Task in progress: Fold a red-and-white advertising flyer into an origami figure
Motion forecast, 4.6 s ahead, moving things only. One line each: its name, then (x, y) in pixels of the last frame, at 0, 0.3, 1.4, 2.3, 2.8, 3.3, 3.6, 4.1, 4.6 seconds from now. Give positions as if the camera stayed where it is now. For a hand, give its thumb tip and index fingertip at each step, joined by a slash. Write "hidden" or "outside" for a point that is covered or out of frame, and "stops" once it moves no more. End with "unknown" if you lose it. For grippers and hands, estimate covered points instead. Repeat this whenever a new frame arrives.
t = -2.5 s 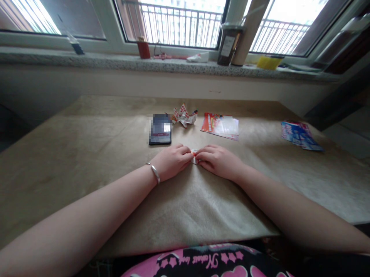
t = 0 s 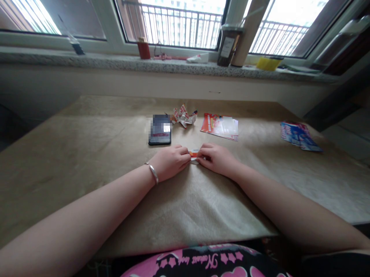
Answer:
left hand: (190, 161)/(186, 162) (190, 163)/(195, 160) (192, 163)/(194, 161) (190, 162)/(193, 162) (187, 163)/(188, 163) (187, 165)/(194, 161) (184, 164)/(192, 163) (183, 162)/(189, 165) (189, 164)/(196, 162)
right hand: (197, 159)/(199, 161) (198, 158)/(200, 159) (199, 156)/(203, 158) (198, 158)/(197, 160) (202, 160)/(201, 162) (204, 160)/(202, 162) (206, 160)/(204, 162) (210, 161)/(208, 163) (208, 158)/(199, 154)

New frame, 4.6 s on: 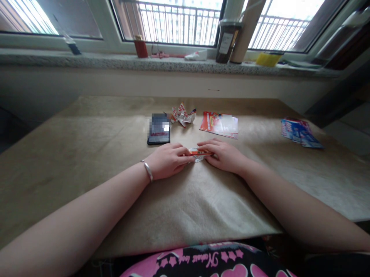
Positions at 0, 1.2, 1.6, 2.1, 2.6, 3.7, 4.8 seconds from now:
left hand: (188, 163)/(195, 161) (188, 159)/(190, 156) (191, 168)/(192, 158) (189, 159)/(190, 158) (191, 160)/(186, 160) (191, 164)/(194, 160) (190, 163)/(191, 161)
right hand: (207, 157)/(198, 153) (200, 162)/(196, 160) (194, 166)/(195, 159) (196, 163)/(195, 160) (196, 163)/(197, 163) (200, 158)/(201, 160) (200, 158)/(206, 160)

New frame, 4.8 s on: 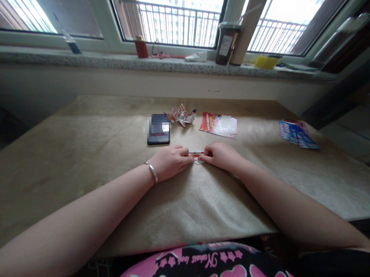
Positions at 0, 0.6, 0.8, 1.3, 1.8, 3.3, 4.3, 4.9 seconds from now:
left hand: (190, 163)/(191, 161) (189, 163)/(189, 162) (189, 162)/(189, 162) (188, 163)/(190, 161) (190, 162)/(191, 161) (185, 163)/(193, 163) (183, 160)/(190, 163) (188, 159)/(192, 149)
right hand: (199, 158)/(206, 160) (200, 160)/(201, 160) (201, 160)/(201, 159) (201, 160)/(203, 161) (199, 157)/(202, 160) (207, 161)/(204, 164) (211, 159)/(208, 161) (199, 161)/(197, 151)

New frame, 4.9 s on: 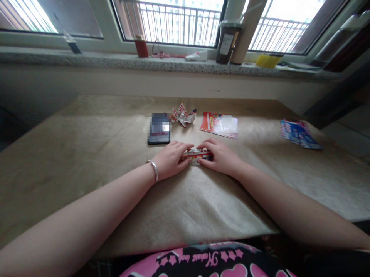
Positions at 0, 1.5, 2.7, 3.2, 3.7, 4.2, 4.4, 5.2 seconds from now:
left hand: (189, 159)/(192, 149) (190, 163)/(192, 162) (189, 162)/(191, 162) (187, 163)/(190, 162) (189, 163)/(193, 162) (189, 163)/(192, 162) (188, 162)/(191, 161) (188, 163)/(195, 159)
right hand: (199, 161)/(198, 151) (200, 163)/(197, 162) (202, 160)/(201, 162) (210, 157)/(211, 160) (200, 161)/(200, 160) (199, 160)/(199, 162) (200, 159)/(200, 161) (200, 156)/(202, 157)

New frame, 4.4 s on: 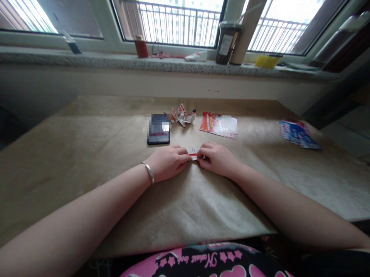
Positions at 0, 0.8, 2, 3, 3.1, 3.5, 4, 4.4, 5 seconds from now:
right hand: (199, 159)/(199, 161) (199, 156)/(201, 157) (199, 156)/(199, 157) (204, 159)/(203, 161) (204, 159)/(204, 162) (207, 160)/(206, 163) (208, 161)/(204, 162) (207, 159)/(204, 161) (204, 161)/(200, 162)

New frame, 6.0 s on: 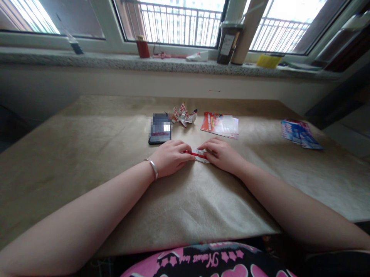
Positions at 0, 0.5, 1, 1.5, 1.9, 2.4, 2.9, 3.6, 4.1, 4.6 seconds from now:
left hand: (189, 160)/(194, 160) (189, 161)/(197, 159) (189, 159)/(198, 154) (193, 164)/(198, 157) (195, 168)/(200, 159) (187, 163)/(198, 157) (187, 159)/(196, 158) (193, 159)/(194, 159) stops
right hand: (205, 153)/(199, 151) (204, 154)/(198, 153) (205, 149)/(204, 148) (206, 153)/(200, 152) (207, 155)/(201, 154) (207, 157)/(200, 154) (201, 159)/(198, 158) (199, 159)/(200, 160) (200, 155)/(199, 157) (200, 154)/(203, 156)

